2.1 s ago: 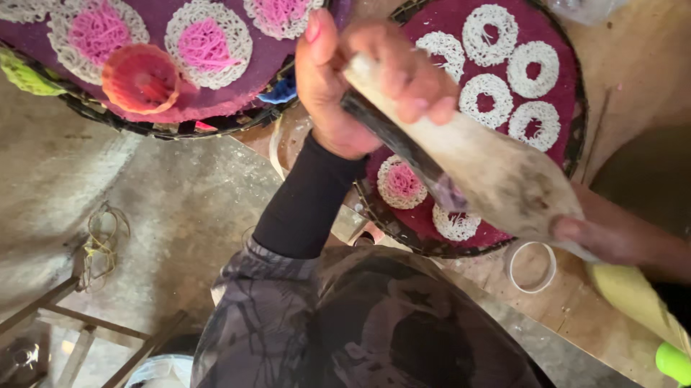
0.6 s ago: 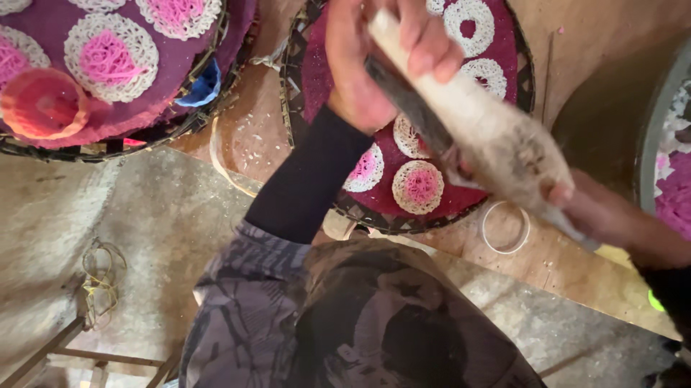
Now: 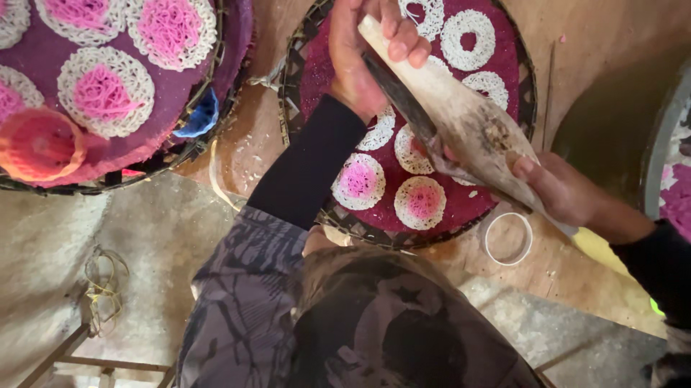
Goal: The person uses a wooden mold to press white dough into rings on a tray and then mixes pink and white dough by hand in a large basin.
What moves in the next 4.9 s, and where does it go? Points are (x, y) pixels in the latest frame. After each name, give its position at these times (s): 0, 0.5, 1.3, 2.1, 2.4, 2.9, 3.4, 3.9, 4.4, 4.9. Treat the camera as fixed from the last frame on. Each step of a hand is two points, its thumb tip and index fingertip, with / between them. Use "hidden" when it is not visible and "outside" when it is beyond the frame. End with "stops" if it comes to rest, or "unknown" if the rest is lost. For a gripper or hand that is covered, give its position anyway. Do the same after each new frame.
pale wooden press plunger: (466, 124) (445, 85) (379, 87) (625, 52) (641, 44) (622, 1) (613, 44) (543, 74) (574, 47) outside
dark wooden press barrel with red can: (434, 145) (406, 108) (351, 107) (548, 55) (563, 52) (566, 15) (556, 71) (511, 102) (540, 84) (500, 38)
round woven tray with maroon cloth: (408, 116) (408, 116) (408, 116) (408, 116) (412, 96) (396, 116) (414, 111) (404, 106) (393, 107) (393, 126)
left hand: outside/(378, 35) outside outside/(271, 13) (307, 225)/(295, 219) (367, 229)/(365, 240) (314, 235)/(324, 231) (292, 160)/(289, 170) (288, 135)/(290, 136) (283, 131)/(283, 138) (265, 152)/(260, 158)
right hand: (522, 160)/(521, 183) (517, 138)/(497, 144) (450, 104)/(450, 143) (607, 132)/(550, 94) (601, 144)/(574, 92) (618, 72)/(534, 73) (592, 123)/(534, 121) (573, 147)/(544, 151) (625, 100)/(567, 133) (583, 80)/(560, 83)

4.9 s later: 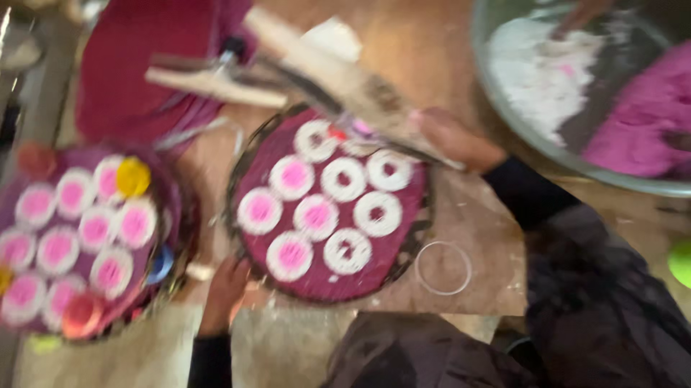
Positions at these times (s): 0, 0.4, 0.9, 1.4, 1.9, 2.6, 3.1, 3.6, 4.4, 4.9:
pale wooden press plunger: (354, 88) (377, 161) (325, 220) (325, 224) (359, 212) (365, 192) (352, 190) (367, 193) (396, 187) (416, 134)
dark wooden press barrel with red can: (345, 124) (370, 195) (321, 246) (319, 243) (350, 234) (352, 212) (345, 217) (354, 209) (380, 202) (398, 157)
round woven tray with maroon cloth: (329, 205) (328, 189) (328, 189) (328, 189) (328, 189) (335, 183) stops
left hand: (244, 265)/(244, 271) (238, 222)/(221, 202) (179, 205)/(235, 215) (224, 197)/(253, 218) (231, 198)/(277, 185) (328, 255)/(314, 222) (206, 156)/(262, 173) (268, 149)/(295, 176) (379, 200)/(383, 186) (293, 220)/(280, 211)
right hand: (416, 120)/(414, 124) (430, 188)/(434, 201) (397, 210)/(410, 238) (380, 218)/(400, 238) (401, 218)/(421, 239) (410, 206)/(422, 219) (421, 189)/(420, 222) (423, 193)/(449, 224) (440, 197)/(454, 213) (457, 177)/(460, 191)

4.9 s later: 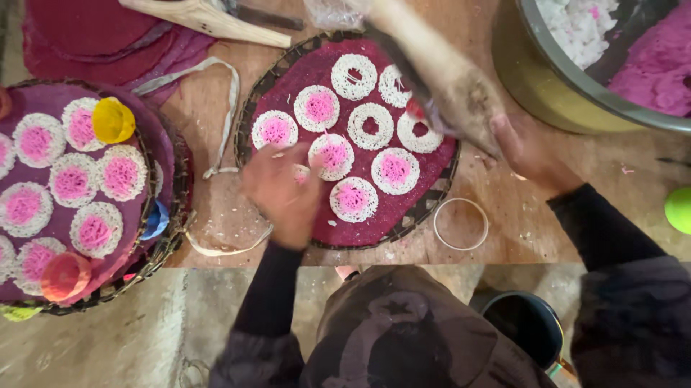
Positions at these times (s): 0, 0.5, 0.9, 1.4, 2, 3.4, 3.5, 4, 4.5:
pale wooden press plunger: (448, 75) (433, 33) (468, 39) (515, 135) (287, 260) (279, 280) (262, 273) (394, 183) (519, 233)
dark wooden press barrel with red can: (426, 102) (407, 42) (436, 45) (474, 150) hidden hidden hidden (363, 193) (327, 228)
round woven tray with maroon cloth: (348, 140) (348, 140) (355, 149) (360, 139) (368, 136) stops
left hand: (318, 166)/(303, 157) (322, 259)/(285, 245) (273, 233)/(262, 218) (249, 150)/(250, 122) (329, 248)/(302, 190) (303, 287)/(285, 252) (294, 276)/(272, 241) (366, 213)/(351, 183) (344, 265)/(348, 220)
right hand: (494, 119)/(491, 138) (427, 83)/(430, 79) (457, 98)/(452, 91) (473, 216)/(464, 201) (382, 250)/(359, 223) (320, 106)/(322, 102) (320, 126)/(307, 108) (355, 78)/(352, 62) (460, 225)/(480, 191)

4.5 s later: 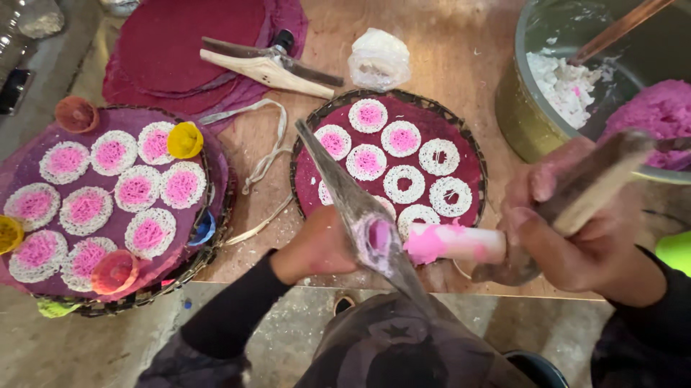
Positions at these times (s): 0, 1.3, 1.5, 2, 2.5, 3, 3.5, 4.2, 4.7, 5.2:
pale wooden press plunger: (567, 210) (354, 174) (377, 181) (400, 154) (458, 115) (439, 120) (457, 117) (483, 82) (460, 65) (449, 111)
dark wooden press barrel with red can: (373, 232) (334, 254) (391, 241) (420, 217) (487, 191) (473, 194) (490, 181) (516, 131) (500, 104) (398, 114)
dark dough spatula: (674, 143) (674, 143) (674, 143) (674, 143) outside outside outside outside (633, 192) (641, 192)
left hand: (387, 266)/(391, 226) (370, 231)/(352, 215) (398, 222)/(384, 183) (419, 187)/(414, 145) (463, 167)/(464, 140) (437, 170)/(430, 148) (476, 167)/(455, 132) (508, 102)/(491, 72) (495, 76)/(486, 58) (444, 98)/(431, 77)
right hand: (516, 208)/(534, 179) (482, 240)/(476, 233) (534, 263)/(564, 257) (497, 230)/(490, 196) outside outside (638, 129)/(646, 131) outside (596, 197)/(579, 149) outside

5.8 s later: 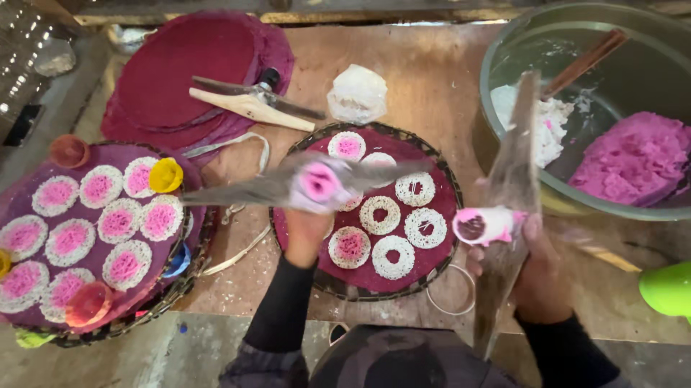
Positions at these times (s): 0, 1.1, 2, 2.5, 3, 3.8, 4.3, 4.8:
pale wooden press plunger: (512, 216) (356, 280) (292, 274) (348, 294) (367, 277) (452, 96) (525, 175) (477, 196)
dark wooden press barrel with red can: (316, 184) hidden hidden hidden hidden (427, 112) (482, 186) (437, 216)
dark dough spatula: (596, 251) (596, 251) outside (649, 164) hidden hidden hidden hidden
left hand: (347, 184)/(333, 165) (379, 285)/(384, 264) (325, 280)/(323, 257) (353, 291)/(355, 260) (362, 290)/(337, 253) (316, 289)/(291, 278) (268, 224)/(270, 216) (306, 186)/(282, 160)
right hand: (534, 217)/(474, 208) (518, 273)/(524, 234) outside (483, 297)/(442, 255) (431, 336)/(400, 280) (458, 148)/(438, 146) (499, 249)/(486, 230) (504, 279)/(487, 249)

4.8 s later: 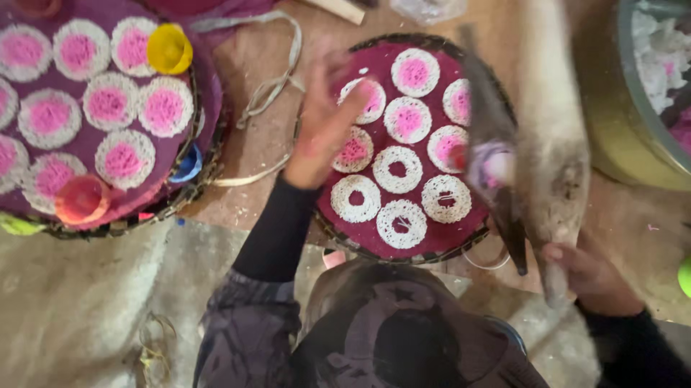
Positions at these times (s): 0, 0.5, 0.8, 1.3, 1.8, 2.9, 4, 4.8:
pale wooden press plunger: (553, 151) (406, 161) (392, 166) (379, 174) (379, 165) (438, 145) (453, 209) (449, 190)
dark wooden press barrel with red can: (491, 164) (380, 199) (373, 200) (365, 200) (354, 189) (419, 172) (425, 223) (412, 199)
left hand: (355, 93)/(326, 50) (218, 126)/(299, 88) (233, 136)/(280, 148) (235, 137)/(275, 156) (192, 120)/(261, 139) (319, 75)/(344, 107) (343, 130)/(367, 165) (323, 112)/(359, 151)
right hand: (554, 252)/(537, 213) (490, 194)/(474, 216) (476, 184)/(465, 186) (458, 192)/(475, 201) (471, 193)/(453, 173) (494, 176)/(504, 197) (523, 236)/(522, 257) (524, 222)/(503, 221)

